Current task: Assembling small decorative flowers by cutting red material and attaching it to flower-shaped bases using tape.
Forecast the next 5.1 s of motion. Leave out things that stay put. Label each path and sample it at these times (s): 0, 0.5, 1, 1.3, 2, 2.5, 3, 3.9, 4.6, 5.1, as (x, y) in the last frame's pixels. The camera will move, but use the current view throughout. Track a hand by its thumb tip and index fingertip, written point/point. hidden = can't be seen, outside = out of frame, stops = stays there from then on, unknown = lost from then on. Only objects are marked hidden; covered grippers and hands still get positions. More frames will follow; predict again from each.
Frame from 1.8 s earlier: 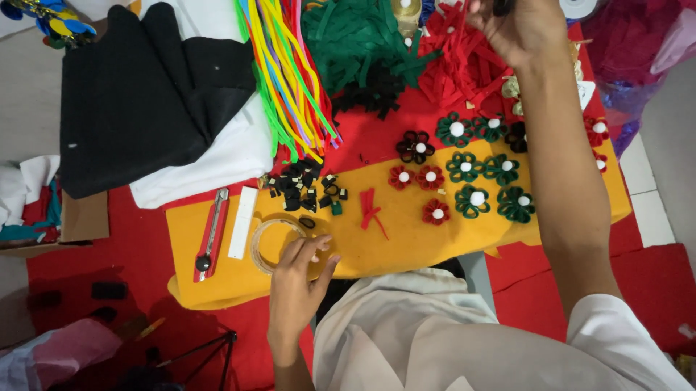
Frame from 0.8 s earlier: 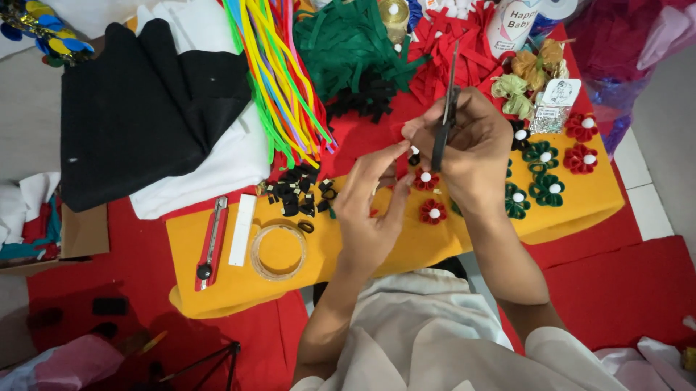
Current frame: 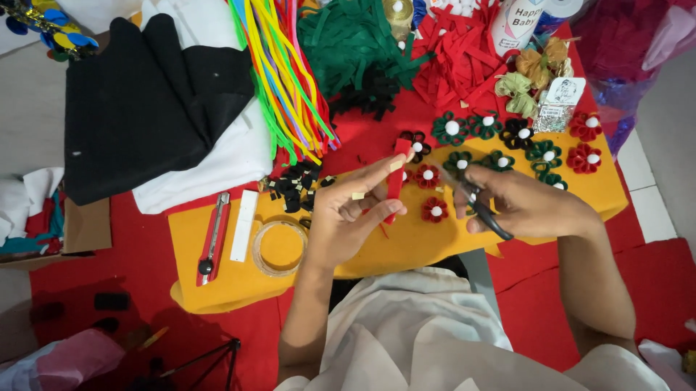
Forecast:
black-handled scissors: (470, 198) (453, 206) (448, 204) (456, 187) (479, 158) (452, 93) (451, 60) (443, 65) (438, 41) (436, 53)
red felt strip: (397, 179) (405, 193) (400, 194) hidden hidden hidden hidden (370, 207) (367, 202) (367, 202)
left hand: (401, 204)/(398, 160) (409, 218)/(409, 171) (406, 224)/(404, 173) (378, 232)/(372, 181) (345, 212)/(353, 163) (359, 197)/(348, 172) (357, 189)/(353, 180) (371, 213)/(375, 199) (354, 219)/(345, 205) (341, 236)/(330, 222)
right hand: (465, 228)/(463, 212) (456, 248)/(470, 222) (449, 237)/(469, 231) (475, 197)/(486, 207) (470, 182)/(487, 185) (434, 115)/(457, 122) (441, 80)/(463, 83) (436, 85)/(463, 80) (443, 63)/(471, 35) (432, 63)/(468, 44)

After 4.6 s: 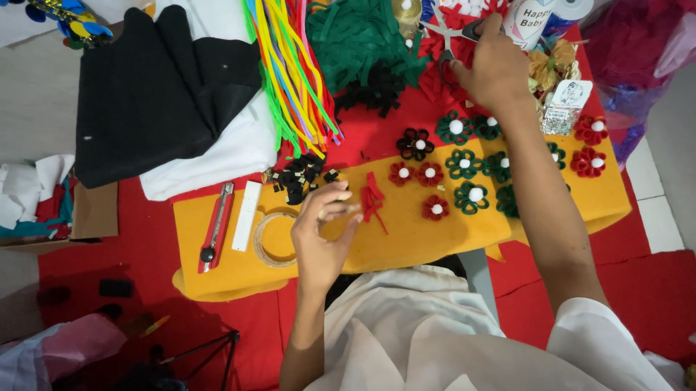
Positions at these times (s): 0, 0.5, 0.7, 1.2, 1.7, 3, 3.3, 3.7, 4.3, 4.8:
black-handled scissors: (449, 38) (446, 50) (444, 59) stops
red felt strip: (373, 195) (373, 195) (373, 195) (373, 195) (371, 195) (390, 179) (397, 177) (391, 177) (375, 196) (370, 209)
left hand: (358, 212)/(349, 198) (344, 228)/(334, 214) (346, 230)/(335, 216) (292, 209)/(281, 196) (302, 191)/(293, 178) (366, 184)/(365, 183) (367, 198)/(347, 163) (384, 201)/(334, 155) (391, 205)/(334, 171) (388, 203)/(330, 173)
right hand: (453, 62)/(482, 34) (442, 61)/(479, 44) (471, 65)/(471, 62) (415, 162)/(412, 155) (372, 190)/(378, 186) (396, 190)/(397, 182) (403, 184)/(405, 177) (403, 178)/(404, 170) (389, 190)/(387, 180) (386, 192)/(388, 183)

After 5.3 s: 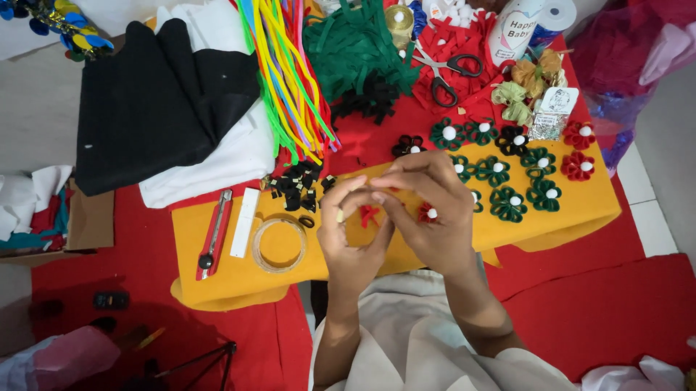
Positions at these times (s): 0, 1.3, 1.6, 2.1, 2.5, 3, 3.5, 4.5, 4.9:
red felt strip: (373, 189) (390, 210) (387, 215) (386, 216) (385, 214) (397, 228) (405, 251) (402, 261) (397, 255)
left hand: (394, 210)/(358, 178) (396, 212)/(363, 175) (388, 215)/(361, 188) (391, 214)/(357, 190) (390, 214)/(354, 198) (406, 227)/(367, 219) (406, 250)/(381, 225) (393, 257)/(351, 238) (405, 254)/(359, 226)
right hand: (374, 189)/(375, 179) (433, 214)/(430, 216) (414, 213)/(415, 220) (408, 212)/(410, 215) (404, 213)/(421, 206) (412, 224)/(415, 223) (416, 238)/(420, 239) (419, 254)/(428, 249) (416, 252)/(415, 250)

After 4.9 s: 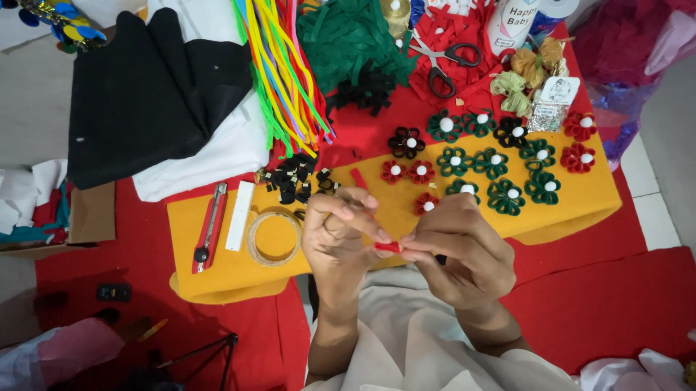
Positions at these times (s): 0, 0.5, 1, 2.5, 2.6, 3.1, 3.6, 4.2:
red felt strip: (387, 248) (399, 211) (383, 157) hidden hidden hidden hidden hidden
red felt strip: hidden hidden hidden (398, 166) (394, 170) (367, 195) (357, 193) (358, 165)
left hand: (396, 246)/(350, 218) (387, 246)/(346, 214) (314, 240)/(277, 221) (355, 227)/(325, 192) (363, 227)/(330, 196) (375, 215)/(309, 177) (371, 197)/(301, 169) (388, 195)/(353, 153)
right hand: (405, 244)/(405, 242) (408, 207)/(410, 212) (393, 155)/(393, 157) (421, 166)/(421, 158) (413, 174)/(420, 163) (382, 200)/(389, 198) (367, 185)/(376, 181) (361, 158)/(360, 148)

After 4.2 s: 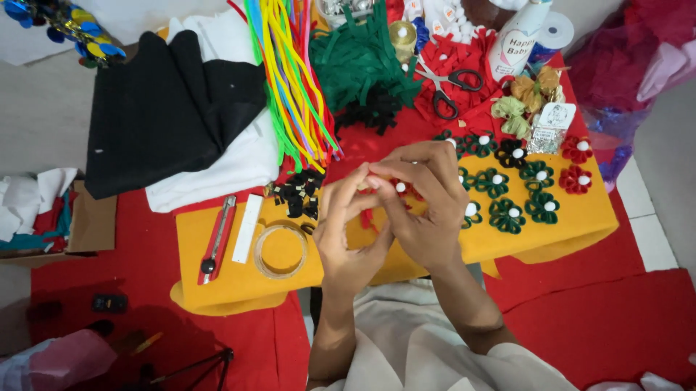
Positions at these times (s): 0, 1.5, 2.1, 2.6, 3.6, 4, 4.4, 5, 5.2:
red felt strip: (370, 179) (382, 172) (377, 204) (379, 203) (378, 197) (378, 195) (381, 175) (385, 171) (367, 166)
left hand: (396, 208)/(366, 168) (396, 211)/(380, 156) (381, 209)/(348, 158) (390, 211)/(353, 165) (387, 202)/(342, 179) (391, 197)/(347, 179) (395, 187)/(350, 172) (404, 189)/(339, 161) (393, 180)/(337, 158)
right hand: (373, 172)/(373, 163) (389, 163)/(389, 162) (403, 210)/(403, 210) (396, 209)/(393, 206) (397, 199)/(401, 195) (395, 194)/(399, 187) (397, 180)/(401, 180) (403, 176)/(406, 178) (403, 177)/(401, 176)

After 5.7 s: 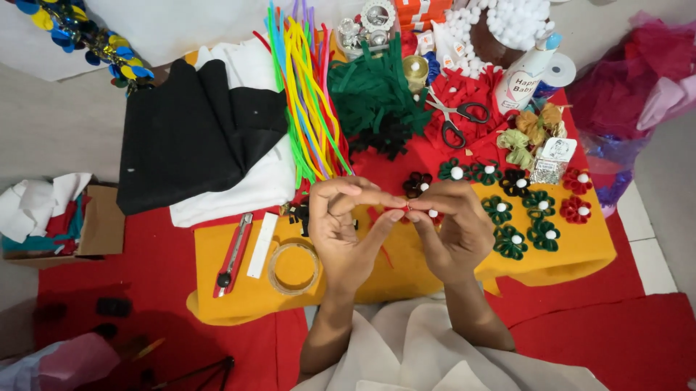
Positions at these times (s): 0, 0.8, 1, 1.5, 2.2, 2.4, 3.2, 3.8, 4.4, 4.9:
red felt strip: (400, 209) (386, 204) (384, 208) (383, 204) (383, 197) (383, 197) (383, 197) hidden hidden hidden
red felt strip: hidden hidden hidden (380, 211) (393, 188) (396, 182) (385, 185) (391, 201) (382, 201) (381, 199)
left hand: (406, 210)/(361, 192) (342, 200)/(310, 173) (337, 197)/(307, 170) (334, 190)/(314, 164) (360, 196)/(341, 174) (384, 205)/(356, 175) (399, 212)/(349, 175) (404, 213)/(356, 170) (386, 204)/(355, 174) (385, 202)/(352, 174)
right hand: (411, 204)/(412, 200) (395, 195)/(395, 196) (393, 198)/(397, 197) (383, 228)/(382, 218) (415, 190)/(418, 177) (414, 186)/(422, 173) (407, 197)/(422, 189) (400, 195)/(415, 190) (408, 195)/(405, 191) (408, 197)/(404, 201)

